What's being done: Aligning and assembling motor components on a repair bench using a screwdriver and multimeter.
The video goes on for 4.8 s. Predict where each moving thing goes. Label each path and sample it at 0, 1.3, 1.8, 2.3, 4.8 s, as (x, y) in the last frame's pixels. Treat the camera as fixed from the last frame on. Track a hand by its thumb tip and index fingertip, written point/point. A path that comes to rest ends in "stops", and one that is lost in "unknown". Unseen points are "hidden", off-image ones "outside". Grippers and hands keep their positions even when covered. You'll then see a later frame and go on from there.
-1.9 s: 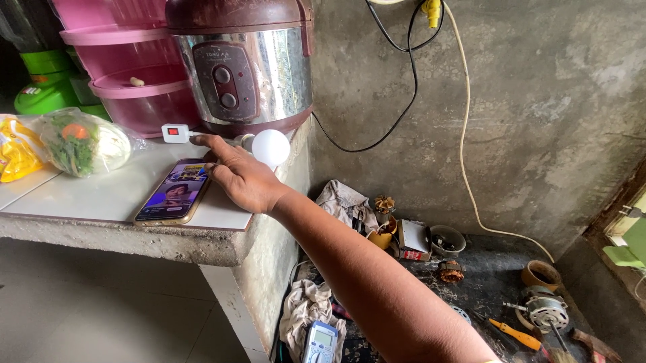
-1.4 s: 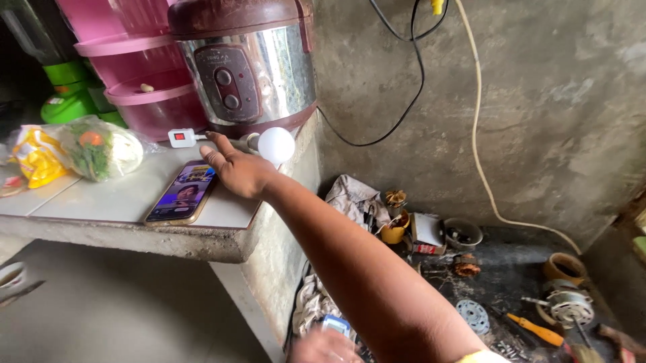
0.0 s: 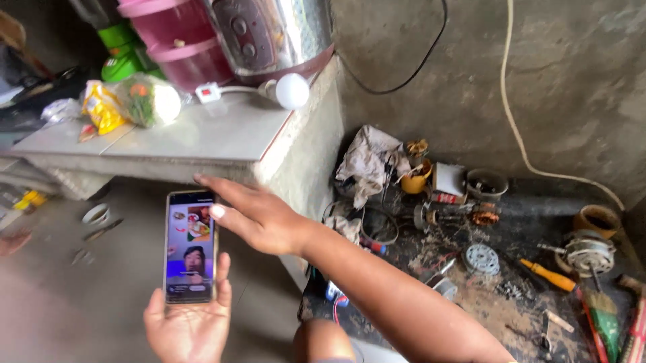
smartphone in a clear case: (190, 247) (235, 319) (218, 292) (196, 254) hidden
left hand: (159, 289)/(190, 252) (192, 357)/(224, 308) (161, 329)/(201, 283) (135, 287)/(181, 246) (369, 240)/(356, 219)
right hand: (215, 210)/(200, 179) (275, 351)/(270, 310) (336, 336)/(330, 313) (377, 344)/(372, 330) (504, 272)/(501, 263)

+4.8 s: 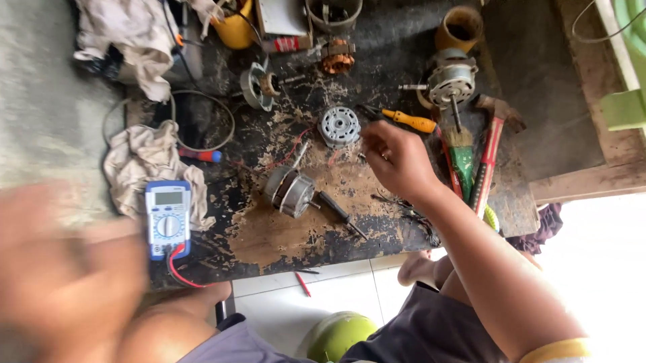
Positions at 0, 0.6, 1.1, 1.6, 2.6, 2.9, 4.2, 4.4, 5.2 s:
silver fan motor with long shaft: (290, 191) (290, 191) (289, 189) (313, 148) (297, 151) (297, 155) (301, 162) (300, 164) (278, 156)
left hand: (108, 216)/(46, 188) (264, 163)/(267, 155) (261, 148)/(277, 155) (259, 169)/(238, 133) (280, 164)/(270, 128) (303, 177)/(253, 123) (313, 186)/(270, 137) (312, 188)/(276, 140) (271, 163)/(257, 139)
right hand: (366, 148)/(361, 137) (302, 220)/(308, 171) (291, 221)/(294, 164) (319, 173)/(312, 126) (308, 179)/(304, 127) (314, 180)/(306, 113) (315, 177)/(308, 126) (315, 181)/(306, 127) (304, 171)/(303, 129)

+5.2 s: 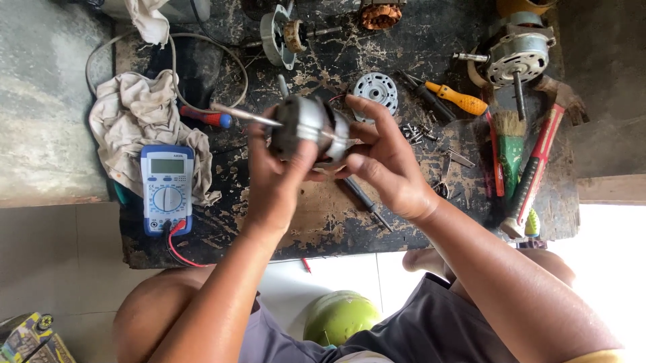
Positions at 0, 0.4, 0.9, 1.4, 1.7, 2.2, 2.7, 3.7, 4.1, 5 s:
silver fan motor with long shaft: (310, 132) (305, 140) (310, 132) (307, 131) (305, 133) (308, 136) (317, 138) (250, 111) (260, 116) (212, 145)
black-handled screwdriver: (365, 202) (365, 202) (365, 202) (365, 202) (365, 202) (365, 202) (365, 202) (365, 168) (342, 170) (296, 125)
left hand: (309, 145)/(286, 109) (273, 139)/(293, 128) (301, 138)/(291, 119) (279, 142)/(290, 121) (281, 147)/(293, 120) (280, 141)/(305, 129) (282, 135)/(316, 119) (171, 110)/(244, 95) (213, 110)/(257, 103) (123, 145)/(216, 111)
right hand: (350, 159)/(347, 102) (329, 169)/(340, 116) (341, 146)/(342, 158) (351, 144)/(350, 156) (338, 153)/(339, 145) (314, 184)/(333, 114) (317, 177)/(333, 112) (364, 188)/(373, 182) (359, 187)/(360, 184) (317, 142)/(328, 138)

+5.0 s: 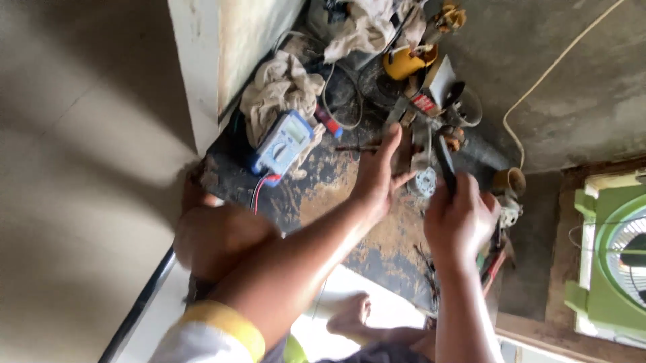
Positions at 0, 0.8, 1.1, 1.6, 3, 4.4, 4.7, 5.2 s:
silver fan motor with long shaft: (412, 147) (422, 167) (428, 169) (428, 183) (420, 161) (428, 174) (426, 181) (418, 178)
black-handled screwdriver: (446, 167) (489, 188) (472, 180) (468, 188) (476, 181) (445, 193) (463, 216) (458, 204)
left hand: (401, 119)/(401, 131) (406, 138)/(419, 149) (412, 136)/(422, 156) (412, 154)/(420, 174) (423, 164)/(405, 150) (440, 189)/(422, 159) (430, 175)/(412, 177) (435, 181)/(409, 180)
right hand: (440, 183)/(451, 184) (451, 183)/(478, 170) (428, 183)/(455, 156) (419, 201)/(450, 172) (453, 192)/(448, 183) (444, 195)/(443, 196) (459, 213)/(457, 197) (438, 191)/(442, 193)

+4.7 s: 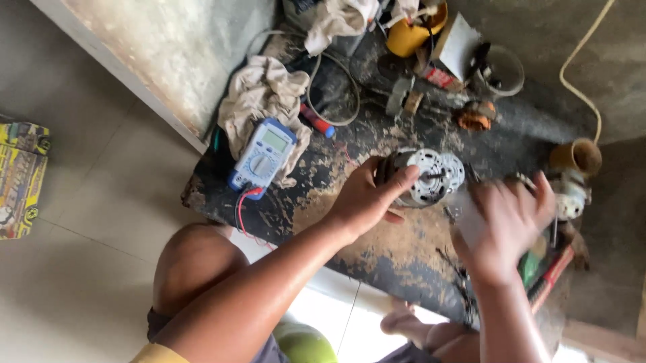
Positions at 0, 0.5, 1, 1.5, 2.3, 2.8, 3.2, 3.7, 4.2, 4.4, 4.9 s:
silver fan motor with long shaft: (416, 177) (402, 176) (409, 167) (413, 160) (411, 177) (427, 196) (422, 177) (426, 163) (435, 165) (429, 161) (420, 159)
black-handled screwdriver: (468, 218) (459, 204) (453, 199) (456, 201) (451, 214) (462, 226) (491, 198) (534, 161) (579, 190) (600, 203) (498, 197)
left hand: (413, 172)/(406, 172) (416, 181)/(397, 177) (425, 185)/(411, 153) (425, 189)/(403, 135) (419, 185)/(397, 160) (423, 206)/(415, 178) (415, 178)/(406, 172) (414, 174)/(401, 159) (418, 178)/(410, 156) (413, 177)/(402, 157) (421, 176)/(389, 146)
right hand: (475, 210)/(468, 191) (440, 186)/(449, 187) (441, 188)/(447, 195) (443, 185)/(447, 187) (446, 193)/(440, 186) (451, 199)/(439, 190) (455, 196)/(476, 185) (530, 186)/(528, 176) (546, 185)/(507, 211) (570, 211)/(586, 217) (462, 195)/(474, 193)

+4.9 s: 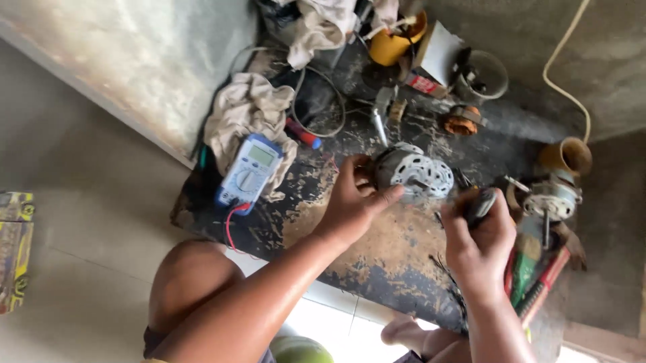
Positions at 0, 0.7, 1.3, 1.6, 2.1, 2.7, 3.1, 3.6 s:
silver fan motor with long shaft: (403, 172) (395, 177) (395, 176) (387, 175) (384, 172) (396, 172) (407, 171) (412, 175)
black-handled screwdriver: (480, 208) (428, 204) (443, 205) (444, 205) (422, 190) (528, 175) (463, 183) hidden
left hand: (403, 189)/(372, 160) (410, 196)/(375, 166) (409, 198)/(373, 167) (402, 188)/(365, 170) (400, 184)/(364, 173) (404, 181)/(373, 169) (404, 177)/(377, 157) (396, 180)/(394, 168)
right hand: (445, 206)/(456, 204) (427, 201)/(423, 193) (429, 198)/(435, 205) (443, 208)/(438, 205) (421, 205)/(436, 212) (500, 184)/(492, 200) (446, 200)/(443, 209) (469, 205)/(453, 210)

